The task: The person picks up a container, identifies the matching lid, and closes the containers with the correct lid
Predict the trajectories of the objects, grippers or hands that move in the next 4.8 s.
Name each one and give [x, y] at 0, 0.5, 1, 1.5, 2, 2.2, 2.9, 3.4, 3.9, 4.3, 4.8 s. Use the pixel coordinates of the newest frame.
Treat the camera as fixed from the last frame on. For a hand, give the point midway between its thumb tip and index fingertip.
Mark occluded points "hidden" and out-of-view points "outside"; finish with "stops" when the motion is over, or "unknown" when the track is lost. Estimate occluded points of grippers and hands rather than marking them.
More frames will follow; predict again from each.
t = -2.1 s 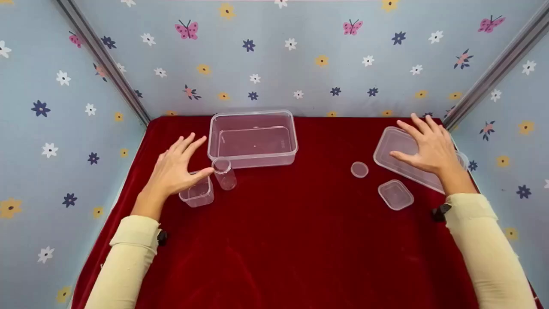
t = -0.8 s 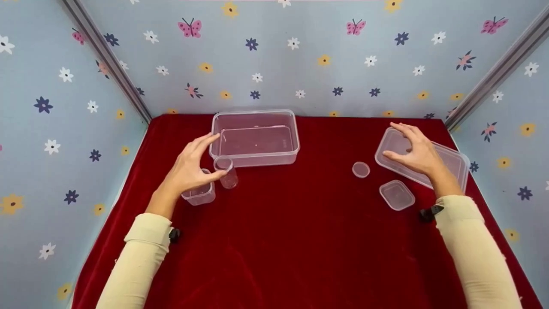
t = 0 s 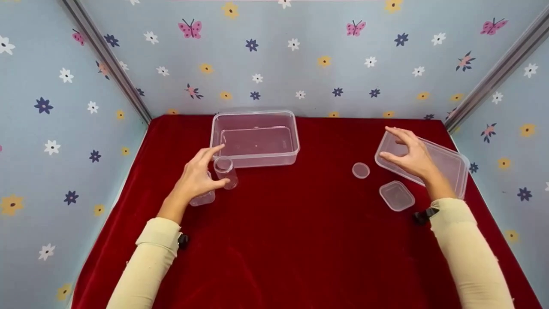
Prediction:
small clear cylindrical jar: [226, 173] [226, 173] [226, 173] [226, 173] [227, 173] [227, 174] [229, 172] [235, 173] [244, 173] [250, 173] [260, 175]
left hand: [221, 159] [219, 162] [221, 163] [220, 162] [221, 162] [221, 162] [223, 161] [229, 162] [239, 163] [245, 163] [255, 165]
right hand: [376, 137] [375, 138] [373, 141] [370, 142] [367, 142] [366, 143] [360, 148] [359, 152] stops

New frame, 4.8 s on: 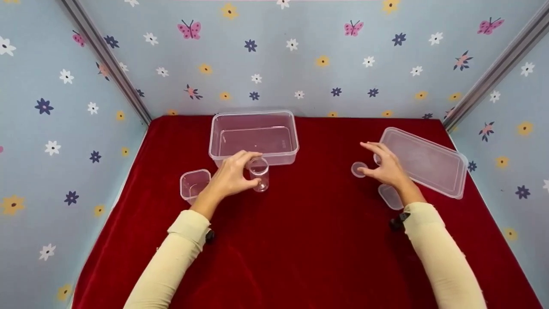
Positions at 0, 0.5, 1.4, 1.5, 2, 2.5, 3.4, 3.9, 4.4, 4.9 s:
small clear cylindrical jar: [259, 174] [270, 176] [286, 182] [287, 183] [294, 186] [296, 190] stops
left hand: [255, 164] [266, 165] [283, 172] [284, 172] [291, 176] [293, 181] [293, 183] [293, 183] [295, 181] [290, 177]
right hand: [354, 153] [353, 151] [353, 154] [352, 155] [350, 161] [349, 164] [351, 165] [351, 166] [350, 165] [352, 158]

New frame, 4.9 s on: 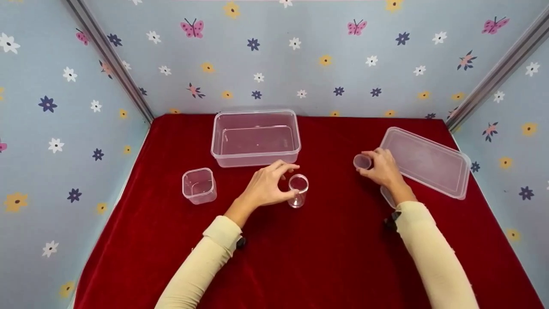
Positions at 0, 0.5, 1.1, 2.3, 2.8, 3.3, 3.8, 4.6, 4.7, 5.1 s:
small round clear lid: [363, 162] [363, 158] [363, 155] [353, 153] [349, 152] [343, 151] [340, 152] [334, 155] [332, 156] [326, 157]
left hand: [292, 177] [287, 175] [283, 174] [274, 162] [276, 160] [278, 157] [283, 154] [285, 151] [285, 151] [291, 151]
right hand: [354, 158] [355, 154] [354, 151] [343, 148] [340, 148] [335, 147] [332, 148] [326, 150] [325, 150] [319, 152]

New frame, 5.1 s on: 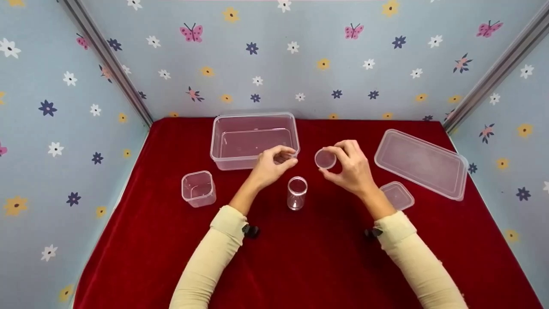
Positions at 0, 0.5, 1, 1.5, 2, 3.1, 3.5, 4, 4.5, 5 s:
small round clear lid: [325, 159] [318, 160] [314, 162] [314, 162] [306, 162] stops
right hand: [317, 154] [311, 156] stops

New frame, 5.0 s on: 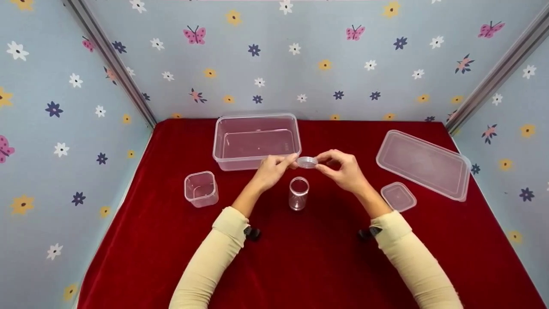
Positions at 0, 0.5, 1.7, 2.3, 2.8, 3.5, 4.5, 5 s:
small round clear lid: [307, 163] [306, 164] [298, 162] [302, 166] [305, 168] [305, 167] [306, 167] [301, 175]
left hand: [291, 158] [295, 161] [287, 159] [293, 162] [295, 164] [295, 164] [287, 161] [271, 160]
right hand: [310, 160] [307, 161] [311, 158] [308, 163] [307, 165] [306, 165] [305, 166] [301, 175]

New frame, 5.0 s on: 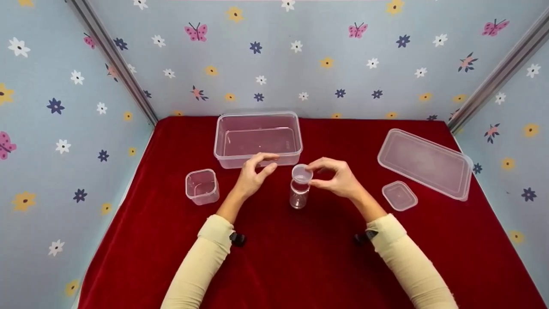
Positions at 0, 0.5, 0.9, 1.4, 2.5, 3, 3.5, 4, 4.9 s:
left hand: [272, 158] [268, 159] [266, 159] [266, 159] [265, 159] [258, 161] [249, 161] [251, 162] [254, 167]
right hand: [302, 173] [301, 177] [300, 180] [300, 182] [299, 178] [292, 177] [286, 179] [287, 184] [288, 184]

